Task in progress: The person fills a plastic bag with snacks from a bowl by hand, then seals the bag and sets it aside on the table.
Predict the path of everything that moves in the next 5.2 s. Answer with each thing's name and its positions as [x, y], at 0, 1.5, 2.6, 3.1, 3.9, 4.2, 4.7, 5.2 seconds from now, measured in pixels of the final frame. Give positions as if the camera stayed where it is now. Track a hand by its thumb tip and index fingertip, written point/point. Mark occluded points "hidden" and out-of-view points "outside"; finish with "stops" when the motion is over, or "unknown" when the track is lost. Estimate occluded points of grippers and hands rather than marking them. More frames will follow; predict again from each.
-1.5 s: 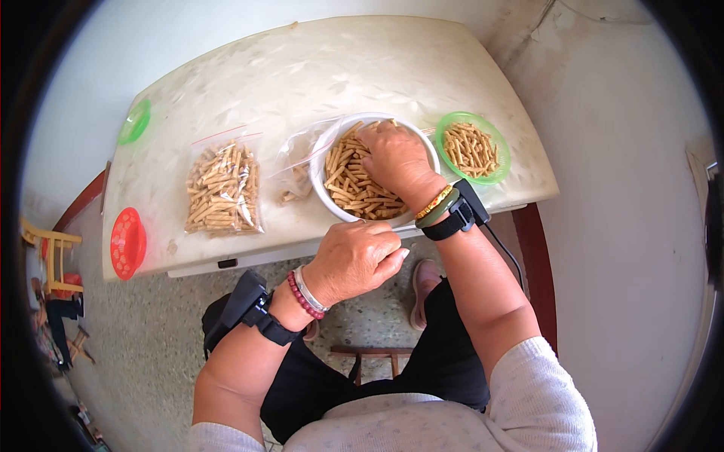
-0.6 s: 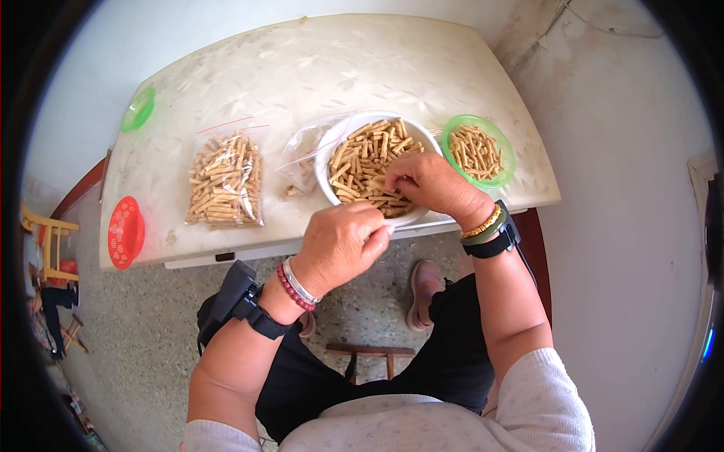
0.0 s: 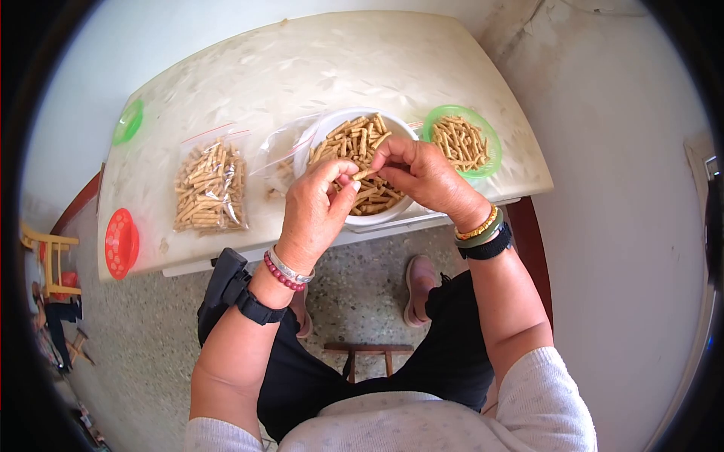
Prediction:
tan snack stick: [364, 174] [393, 126] [385, 138] [385, 143] [378, 146] [372, 152] [361, 149] [368, 142]
tan snack stick: hidden hidden [361, 157] [358, 154] [339, 149] [347, 146] hidden hidden
left hand: [351, 182]/[352, 166] [349, 168]/[350, 164] [356, 155]/[366, 157] [352, 154]/[362, 153] [344, 155]/[353, 144] [348, 150]/[355, 153] [351, 157]/[354, 155] [346, 154]/[352, 155]
right hand: [381, 175]/[377, 170] [385, 132]/[388, 139] [384, 148]/[383, 148] [382, 149]/[376, 148] [385, 148]/[378, 142] [380, 154]/[372, 146] [371, 150]/[365, 141] [369, 154]/[376, 148]

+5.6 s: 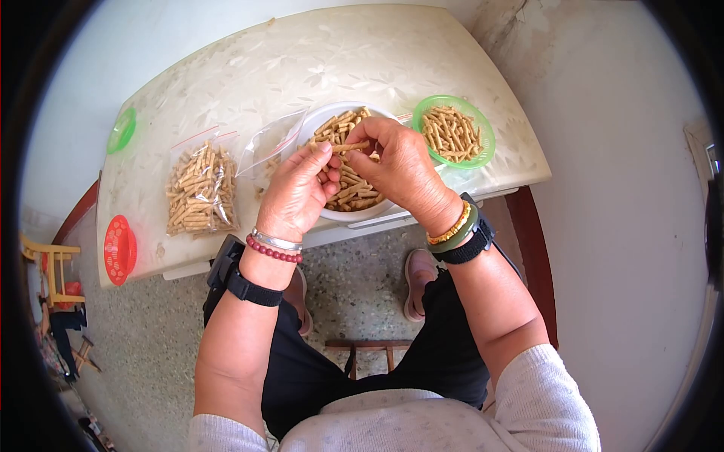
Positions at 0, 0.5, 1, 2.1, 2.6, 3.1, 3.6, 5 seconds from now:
tan snack stick: [348, 147] [344, 146] [287, 123] hidden hidden hidden hidden hidden
tan snack stick: hidden hidden hidden [330, 151] [341, 140] [335, 147] [327, 144] hidden
left hand: [322, 144]/[330, 148] [324, 148]/[331, 150] [349, 177]/[354, 175] [335, 160]/[351, 154] [319, 146]/[332, 144] [313, 147]/[321, 145] [309, 148]/[318, 144] [306, 163]/[309, 161]
right hand: [351, 155]/[357, 144] [343, 156]/[345, 148] [292, 132]/[294, 124] [337, 152]/[332, 144] [340, 139]/[343, 136] [326, 155]/[331, 144] [330, 153]/[332, 140] [354, 153]/[351, 147]

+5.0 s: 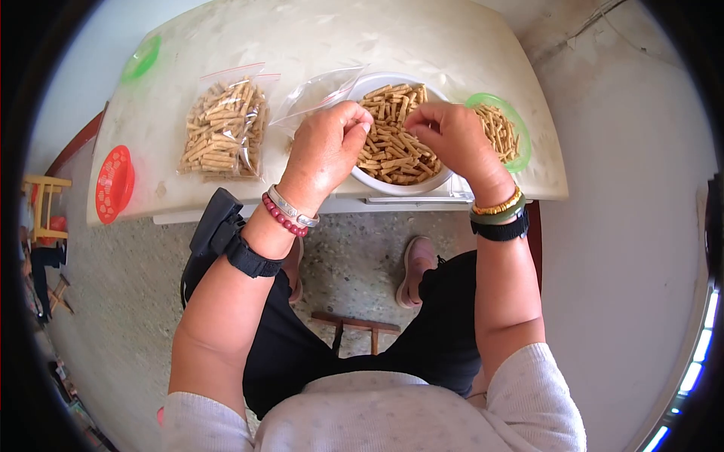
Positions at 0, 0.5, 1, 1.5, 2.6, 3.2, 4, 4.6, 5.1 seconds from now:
tan snack stick: hidden [406, 145] [402, 129] [409, 115] [423, 128] [412, 120] hidden hidden hidden
left hand: [363, 124]/[365, 122] [378, 133]/[381, 127] [387, 132]/[389, 126] [392, 118]/[396, 114] [403, 111]/[406, 114] [391, 106]/[398, 112] [388, 170]/[385, 170] [357, 138]/[359, 131] [361, 137]/[361, 129]
right hand: [414, 126]/[412, 120] [411, 149]/[412, 139] [414, 132]/[418, 128] [426, 120]/[427, 114] [413, 130]/[424, 126] [419, 131]/[423, 115] [332, 90]/[325, 70] [419, 127]/[419, 127] [437, 126]/[437, 123]

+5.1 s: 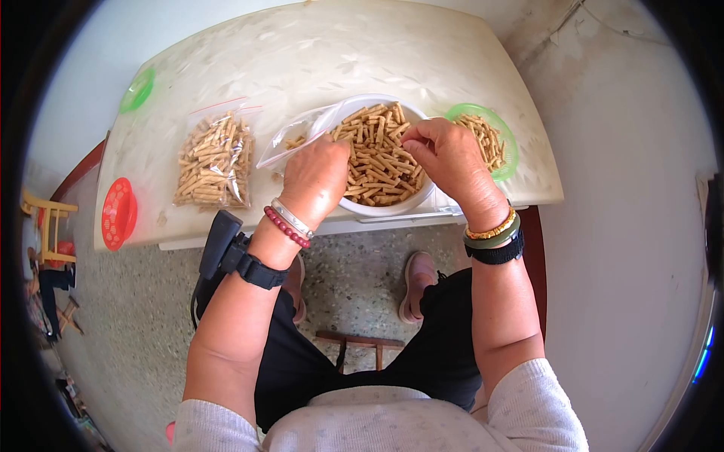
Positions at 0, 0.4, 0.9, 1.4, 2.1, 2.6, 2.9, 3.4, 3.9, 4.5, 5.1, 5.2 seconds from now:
nearly empty clear zip bag: [292, 142] [292, 142] [292, 142] [292, 142] [292, 142] [292, 142] [292, 142] [292, 142] [282, 150] [299, 138] [332, 140] [334, 141]
tan snack stick: hidden hidden [363, 141] [372, 128] [375, 138] [373, 140] [371, 137] [353, 105] hidden hidden hidden hidden
left hand: [339, 162]/[339, 154] [358, 139]/[362, 136] [352, 135]/[365, 134] [349, 129]/[361, 130] [356, 136]/[370, 145] [354, 142]/[361, 144] [348, 140]/[355, 141] [260, 116]/[261, 113] [272, 118]/[271, 122] [290, 107]/[283, 111] [322, 126]/[316, 124] [326, 123]/[319, 123]
right hand: [409, 144]/[409, 142] [404, 149]/[403, 145] [362, 150]/[368, 145] [374, 142]/[378, 140] [370, 149]/[379, 140] [366, 150]/[370, 134] [368, 143]/[372, 133] [359, 112]/[360, 100] [301, 134]/[301, 123] [339, 132]/[338, 129] [385, 175]/[388, 170] [383, 178]/[386, 173]

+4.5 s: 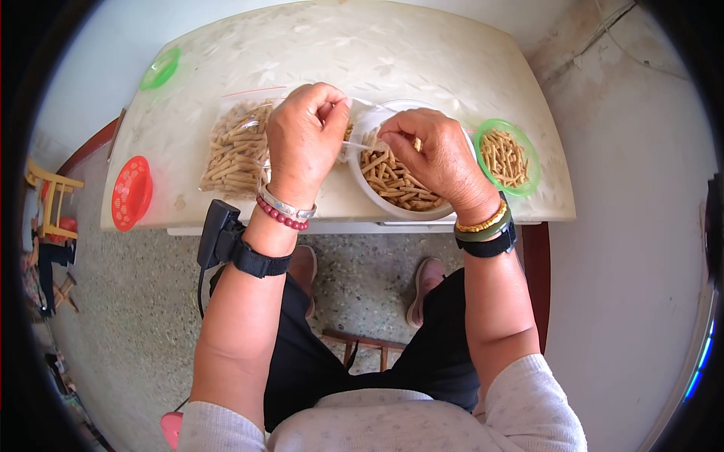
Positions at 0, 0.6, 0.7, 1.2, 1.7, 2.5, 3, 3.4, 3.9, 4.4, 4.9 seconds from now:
nearly empty clear zip bag: [352, 136] [384, 142] [389, 143] [383, 143] [401, 141] [410, 132] [411, 132] [403, 138] [374, 141] [339, 137] [334, 134]
tan snack stick: hidden hidden hidden hidden [429, 146] [434, 147] [435, 146] [435, 141] [392, 127] [347, 117] hidden
left hand: [345, 103]/[338, 106] [376, 126]/[369, 124] [382, 125]/[374, 123] [366, 109]/[361, 105] [389, 130]/[395, 115] [411, 145]/[411, 135] [410, 142]/[409, 133] [403, 134]/[394, 121] [361, 128]/[356, 119] [327, 104]/[324, 109] [321, 103]/[321, 108]
right hand: [393, 135]/[392, 131] [424, 181]/[426, 177] [420, 184]/[423, 179] [434, 169]/[435, 166] [437, 155]/[432, 158] [445, 156]/[444, 139] [446, 155]/[447, 141] [452, 139]/[453, 139] [409, 139]/[417, 137] [359, 123]/[360, 113] [343, 120]/[342, 108]

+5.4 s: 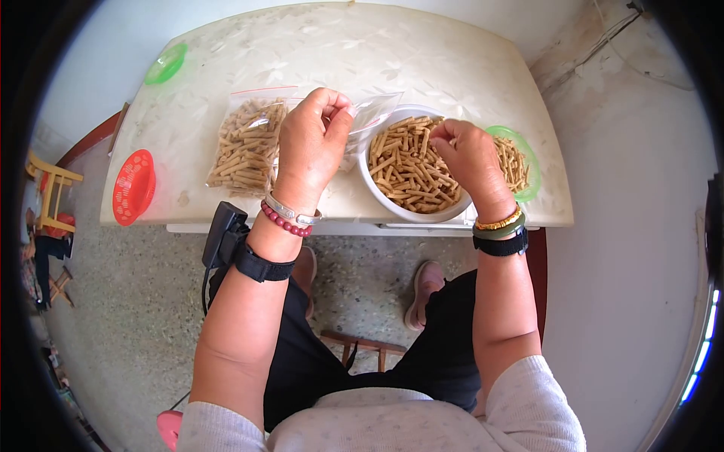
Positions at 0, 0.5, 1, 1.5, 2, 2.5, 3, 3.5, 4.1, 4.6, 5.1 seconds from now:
nearly empty clear zip bag: [356, 130] [342, 142] stops
tan snack stick: hidden hidden [436, 158] [439, 166] [436, 163] [432, 160] [424, 152] [412, 109] hidden hidden hidden
left hand: [351, 111]/[346, 108] [392, 147]/[400, 133] [409, 158]/[417, 146] [422, 160]/[423, 152] [426, 164]/[430, 177] [429, 172]/[430, 185] [419, 166]/[429, 178] [426, 196]/[431, 203] [411, 211]/[414, 214] [386, 264]/[390, 260] [370, 277]/[379, 272]
right hand: [437, 137]/[437, 136] [431, 181]/[436, 174] [436, 172]/[435, 166] [440, 176]/[443, 159] [437, 174]/[442, 160] [427, 169]/[436, 165] [427, 161]/[422, 152] [405, 117]/[407, 109] [370, 127]/[369, 102] [439, 144]/[439, 119] [519, 266]/[520, 238]

